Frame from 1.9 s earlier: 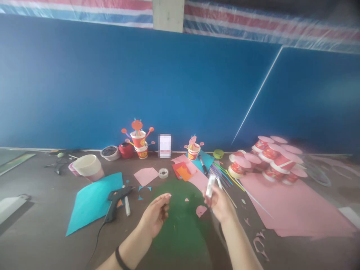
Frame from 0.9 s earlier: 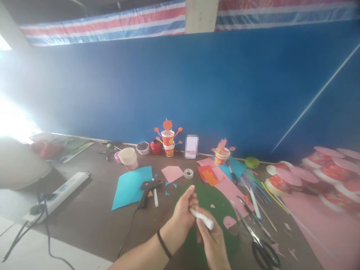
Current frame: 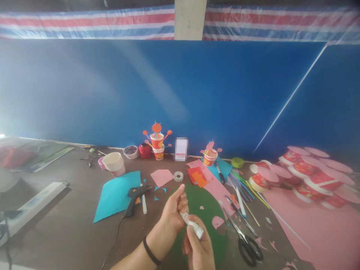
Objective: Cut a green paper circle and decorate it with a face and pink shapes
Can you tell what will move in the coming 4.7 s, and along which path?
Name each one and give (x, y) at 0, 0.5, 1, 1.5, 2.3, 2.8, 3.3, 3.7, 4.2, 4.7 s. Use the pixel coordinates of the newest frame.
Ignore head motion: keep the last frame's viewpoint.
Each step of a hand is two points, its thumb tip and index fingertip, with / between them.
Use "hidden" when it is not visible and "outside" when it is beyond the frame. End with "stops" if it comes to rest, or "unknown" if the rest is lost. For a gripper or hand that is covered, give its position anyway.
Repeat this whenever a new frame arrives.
white glue stick: (192, 226) (198, 220) (197, 222) (200, 231) (215, 211) (216, 215) (225, 242) (205, 236) (205, 234) (208, 229)
tiny pink paper cutout: (183, 186) (183, 186) (181, 187) (185, 190) (201, 213) (202, 219) (189, 223) stops
left hand: (183, 185)/(179, 196) (185, 186)/(182, 188) (182, 186)/(179, 196) (183, 188)/(178, 200) (202, 211)/(202, 214) (202, 218)/(204, 224) (190, 217)/(190, 226) (191, 221)/(192, 228) stops
right hand: (189, 225)/(187, 219) (196, 216)/(194, 211) (192, 219)/(191, 218) (193, 233)/(195, 227) (206, 215)/(209, 204) (207, 216)/(211, 206) (220, 242)/(217, 229) (199, 238)/(195, 225) (200, 236)/(196, 225) (203, 232)/(200, 221)

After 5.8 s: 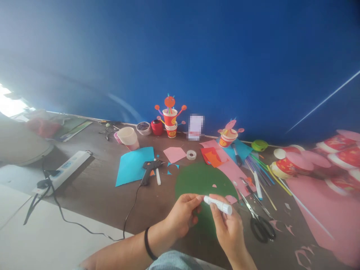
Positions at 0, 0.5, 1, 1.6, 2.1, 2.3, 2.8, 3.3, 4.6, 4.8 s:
white glue stick: (218, 205) (219, 203) (222, 202) (217, 199) (225, 195) (224, 196) (218, 190) (214, 189) stops
tiny pink paper cutout: (202, 198) (203, 198) (205, 194) (208, 197) (211, 195) (210, 197) (206, 193) stops
left hand: (203, 196)/(205, 203) (203, 197)/(206, 202) (202, 195)/(206, 195) (205, 198)/(208, 198) (205, 199)/(201, 190) (207, 197)/(202, 187) (196, 206)/(202, 202) (198, 213)/(201, 206) stops
right hand: (213, 206)/(210, 198) (213, 204)/(211, 195) (212, 205)/(213, 199) (209, 202)/(209, 195) (217, 195)/(221, 189) (215, 196)/(220, 189) (209, 191)/(214, 185) (206, 192)/(209, 185) stops

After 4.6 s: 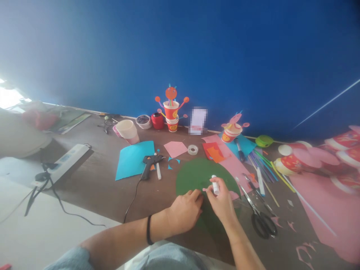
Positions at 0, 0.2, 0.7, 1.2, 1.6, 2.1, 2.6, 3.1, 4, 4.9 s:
white glue stick: (215, 185) (215, 185) (214, 185) (214, 185) (214, 185) (214, 185) (214, 185) (214, 184) (224, 195) (238, 195)
left hand: (201, 211)/(202, 201) (200, 210)/(204, 201) (201, 208)/(205, 197) (198, 196)/(203, 192) (201, 187)/(201, 188) (203, 187)/(201, 188) (201, 187)/(201, 187) (198, 193)/(204, 191) (201, 195)/(199, 198) (203, 189)/(209, 188)
right hand: (209, 188)/(210, 182) (209, 188)/(210, 182) (209, 188)/(209, 181) (209, 188)/(210, 181) (210, 189)/(209, 181) (210, 188)/(209, 181) (210, 188)/(209, 181) (210, 188)/(209, 181) (221, 201)/(218, 191) (231, 195)/(233, 189)

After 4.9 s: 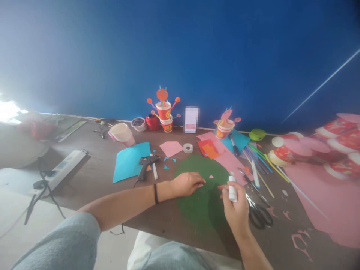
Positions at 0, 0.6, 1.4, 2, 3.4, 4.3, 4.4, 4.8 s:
white glue stick: (232, 189) (213, 170) (223, 188) (220, 191) (218, 202) (219, 201) (218, 201) (216, 201)
tiny pink paper cutout: (211, 177) (211, 183) (210, 192) (208, 198) (204, 192) stops
left hand: (199, 186)/(205, 184) (190, 186)/(195, 179) (210, 193)/(207, 187) (210, 197)/(208, 196) (205, 191)/(209, 197) (205, 192)/(209, 198) (205, 192)/(208, 199) (203, 190)/(207, 197)
right hand: (225, 190)/(227, 184) (214, 178)/(208, 168) (213, 192)/(220, 181) (213, 197)/(217, 186) (215, 204)/(211, 194) (217, 201)/(212, 193) (216, 200)/(211, 193) (214, 199)/(209, 193)

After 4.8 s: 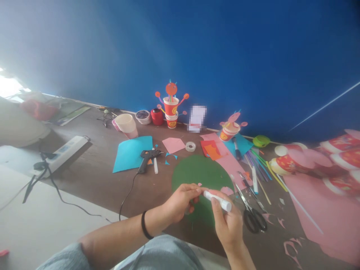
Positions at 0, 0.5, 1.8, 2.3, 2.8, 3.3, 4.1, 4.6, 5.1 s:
white glue stick: (218, 201) (220, 200) (203, 207) (197, 209) (222, 187) (230, 167) stops
tiny pink paper cutout: (202, 192) (203, 191) (193, 171) (191, 166) (195, 163) (204, 171) (207, 178) (212, 179) (206, 184)
left hand: (204, 189)/(206, 197) (206, 190)/(208, 197) (193, 169)/(194, 171) (194, 170)/(193, 167) (188, 164)/(196, 164) (186, 168)/(205, 172) (189, 173)/(211, 179) (199, 188)/(200, 178) (198, 212)/(203, 196)
right hand: (214, 200)/(209, 193) (216, 199)/(211, 192) (203, 212)/(204, 205) (196, 214)/(196, 203) (220, 190)/(222, 185) (214, 181)/(213, 177) (211, 180)/(210, 181) (215, 178)/(214, 183) (210, 184)/(210, 188)

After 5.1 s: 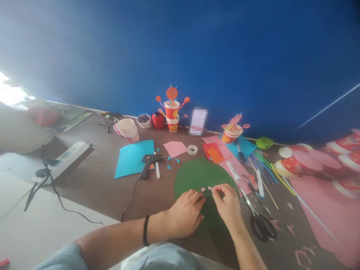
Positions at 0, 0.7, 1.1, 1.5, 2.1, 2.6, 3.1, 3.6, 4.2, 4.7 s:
left hand: (203, 218)/(207, 201) (202, 187)/(206, 181) (206, 188)/(212, 181) (206, 188)/(212, 179) (205, 189)/(212, 178) (201, 199)/(207, 197) (201, 200)/(206, 197) (200, 199)/(206, 196) stops

